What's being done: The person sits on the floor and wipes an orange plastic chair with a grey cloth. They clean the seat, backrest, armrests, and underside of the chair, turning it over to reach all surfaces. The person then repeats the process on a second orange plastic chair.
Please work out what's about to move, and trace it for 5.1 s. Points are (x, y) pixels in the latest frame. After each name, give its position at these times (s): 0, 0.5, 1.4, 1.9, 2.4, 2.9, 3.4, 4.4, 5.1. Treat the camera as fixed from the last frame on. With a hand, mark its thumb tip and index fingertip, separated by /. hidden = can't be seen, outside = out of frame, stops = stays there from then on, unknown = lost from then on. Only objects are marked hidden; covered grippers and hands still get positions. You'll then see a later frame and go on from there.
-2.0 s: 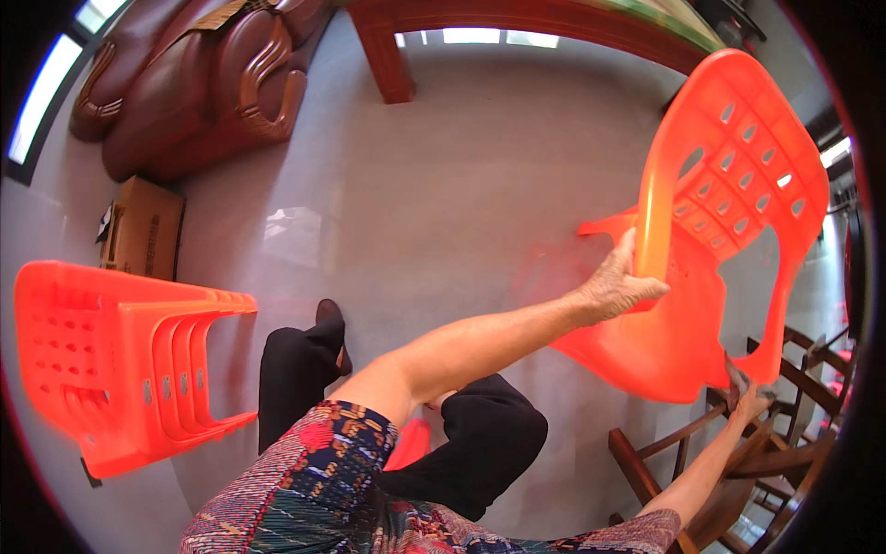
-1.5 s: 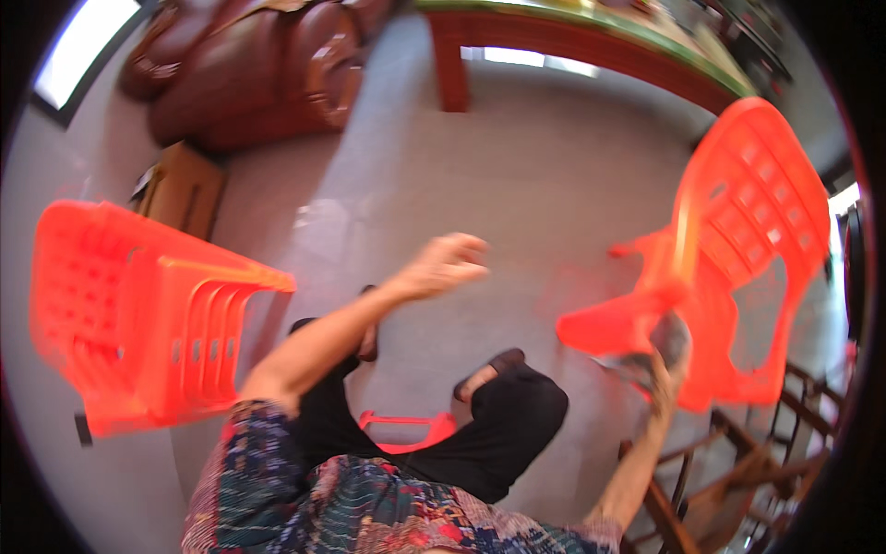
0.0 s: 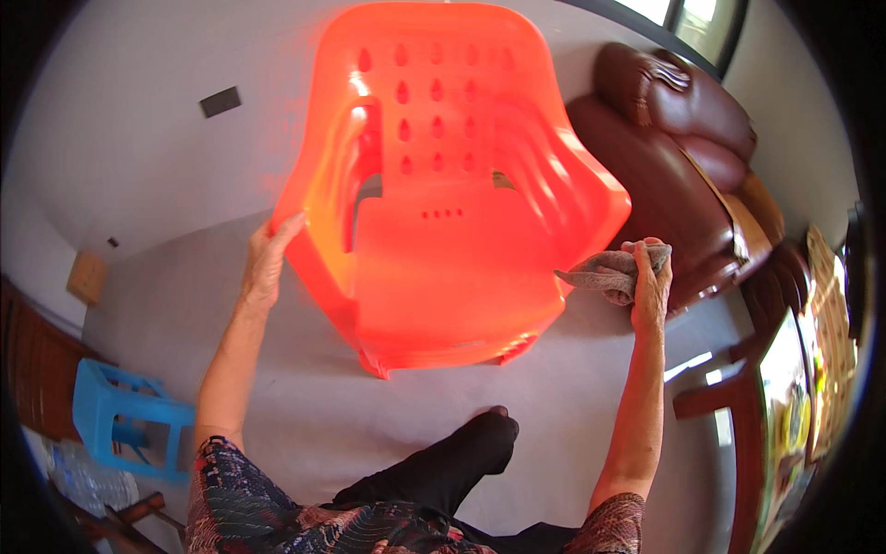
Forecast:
orange plastic armchair: (440, 211) (445, 217) (455, 130) (486, 89) (718, 233) (680, 405) (633, 441) (624, 443) (616, 433)
grey cloth: (616, 271) (602, 245) (714, 189) (782, 207) hidden hidden outside outside outside
left hand: (299, 215)/(304, 209) (313, 205)/(315, 197) (141, 50)/(182, 37) unknown
right hand: (644, 243)/(643, 240) (601, 215)/(619, 219) (733, 136)/(736, 151) (830, 179)/(830, 183) unknown

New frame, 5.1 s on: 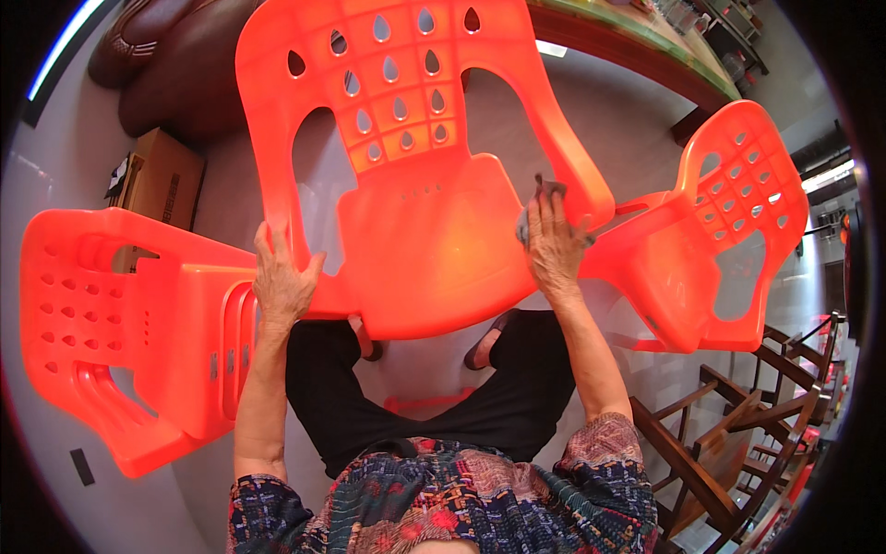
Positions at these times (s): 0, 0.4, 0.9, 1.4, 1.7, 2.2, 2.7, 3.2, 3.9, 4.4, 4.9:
orange plastic armchair: (418, 187) (414, 191) (406, 197) (406, 196) (405, 193) (398, 194) (394, 185) (388, 186) (408, 187) (409, 187) (410, 199)
grey cloth: (540, 211) (479, 242) (489, 258) (420, 295) (460, 233) (384, 284) (468, 196) (358, 217) (471, 242) (472, 190) (529, 269)
right hand: (532, 233)/(539, 200) (480, 261)/(478, 239) (526, 251)/(543, 228) (413, 306)/(420, 276) (460, 235)/(471, 210) (386, 290)/(382, 261) (463, 201)/(477, 173) (357, 223)/(358, 195) (467, 253)/(473, 222) (466, 201)/(476, 171) (527, 264)/(558, 260)

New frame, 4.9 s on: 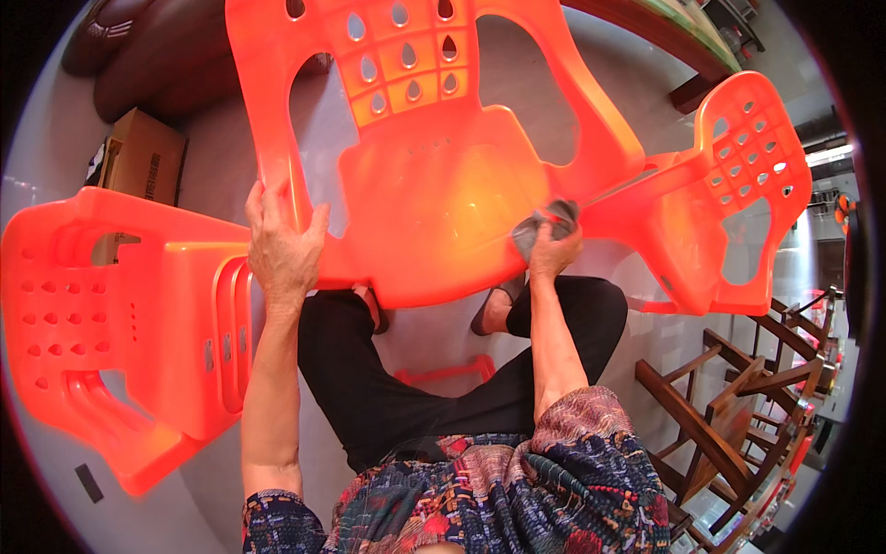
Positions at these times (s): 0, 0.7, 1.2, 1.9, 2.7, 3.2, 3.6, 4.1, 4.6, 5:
orange plastic armchair: (426, 148) (419, 155) (414, 149) (417, 146) (396, 138) (401, 147) (404, 145) (400, 119) (395, 112) (392, 120)
grey cloth: (545, 227) (417, 290) (382, 257) (343, 247) (264, 145) (281, 221) (288, 260) (237, 89) outside outside
left hand: (322, 207)/(280, 180) (317, 204)/(277, 179) (322, 205)/(282, 183) (300, 195)/(258, 185) (238, 206)/(274, 190) (201, 253)/(245, 216) (215, 251)/(251, 219) (324, 248)/(277, 226) (323, 257)/(271, 228) (319, 263)/(271, 236)
right hand: (544, 222)/(575, 217) (424, 265)/(424, 293) (377, 277)/(388, 243) (341, 246)/(338, 238) (257, 138)/(249, 133) (260, 217)/(269, 210) (283, 255)/(268, 238) (241, 91)/(228, 66) outside outside

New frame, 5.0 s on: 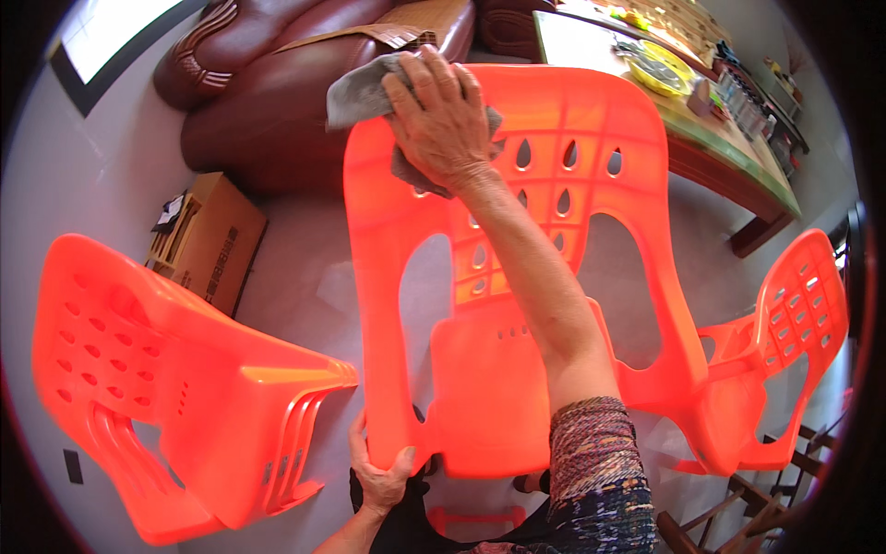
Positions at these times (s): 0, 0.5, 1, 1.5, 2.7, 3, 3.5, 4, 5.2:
orange plastic armchair: (505, 325) (527, 323) (517, 324) (527, 325) (533, 333) (530, 332) (519, 333) (523, 331) (516, 325)
grey cloth: (388, 108) (612, 137) (524, 135) (530, 228) (607, 172) (590, 194) (517, 239) (520, 257) (445, 169)
right hand: (393, 113)/(391, 73) (599, 143)/(636, 118) (519, 153)/(547, 122) (542, 244)/(539, 217) (608, 195)/(613, 166) (590, 216)/(599, 183) (512, 255)/(519, 218) (521, 284)/(521, 245) (455, 200)/(452, 159)

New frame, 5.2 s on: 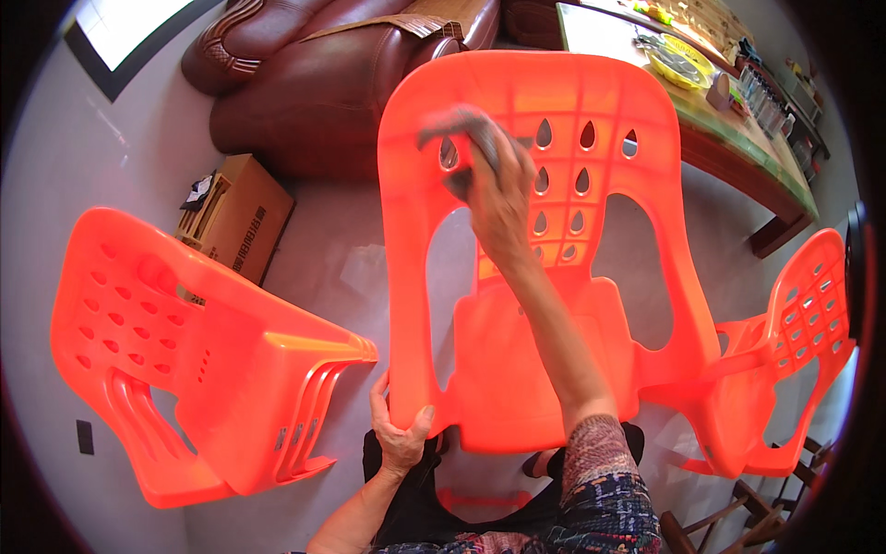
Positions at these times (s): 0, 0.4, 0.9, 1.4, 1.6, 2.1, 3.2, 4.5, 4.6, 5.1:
orange plastic armchair: (533, 298) (541, 299) (543, 300) (544, 296) (541, 296) (546, 300) (550, 318) (560, 307) (557, 309) (551, 315)
grey cloth: (468, 145) (493, 190) (567, 206) (558, 271) (524, 233) (469, 310) (464, 381) (654, 129) (641, 119) (698, 259)
left hand: (429, 408)/(393, 372) (433, 406)/(397, 370) (420, 407)/(386, 373) (425, 407)/(390, 372) (423, 408)/(385, 372) (423, 410)/(384, 374) (421, 393)/(393, 365) (418, 380)/(395, 326) (417, 380)/(393, 327) (421, 369)/(394, 317)
right hand: (477, 175)/(475, 136) (494, 219)/(500, 195) (565, 234)/(579, 207) (535, 292)/(546, 270) (508, 254)/(522, 224) (468, 343)/(460, 316) (470, 419)/(462, 401) (618, 164)/(638, 132) (617, 164)/(633, 129) (663, 290)/(695, 249)

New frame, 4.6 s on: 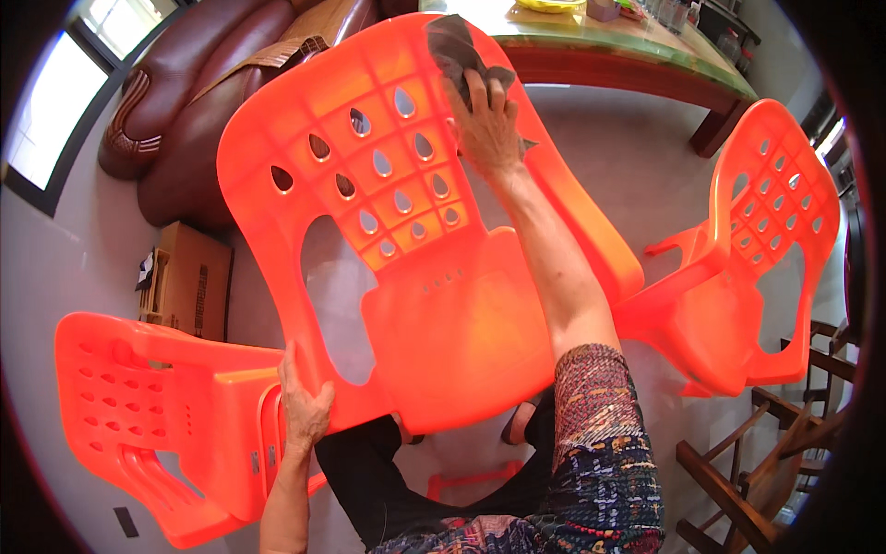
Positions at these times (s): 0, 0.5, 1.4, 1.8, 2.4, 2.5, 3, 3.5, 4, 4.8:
orange plastic armchair: (440, 280) (431, 288) (439, 276) (442, 275) (461, 276) (461, 278) (451, 271) (456, 272) (475, 265) (465, 250)
grey cloth: (464, 62) (585, 178) (548, 321) (562, 349) (585, 279) (587, 262) (467, 366) (584, 297) (448, 329) (517, 415)
left hand: (324, 382)/(291, 342) (324, 372)/(290, 333) (309, 367)/(281, 330) (305, 360)/(277, 332) (342, 365)/(319, 318) (355, 348)/(325, 310) (374, 290)/(328, 263) (389, 303)/(367, 291) (426, 257)/(391, 228) (402, 235)/(375, 207)
right hand: (458, 117)/(453, 77) (556, 225)/(578, 170) (570, 318)/(576, 317) (564, 359)/(564, 359) (587, 285)/(575, 282) (586, 274)/(586, 267) (487, 380)/(502, 351) (575, 272)/(595, 261) (446, 363)/(449, 343) (522, 410)/(526, 389)

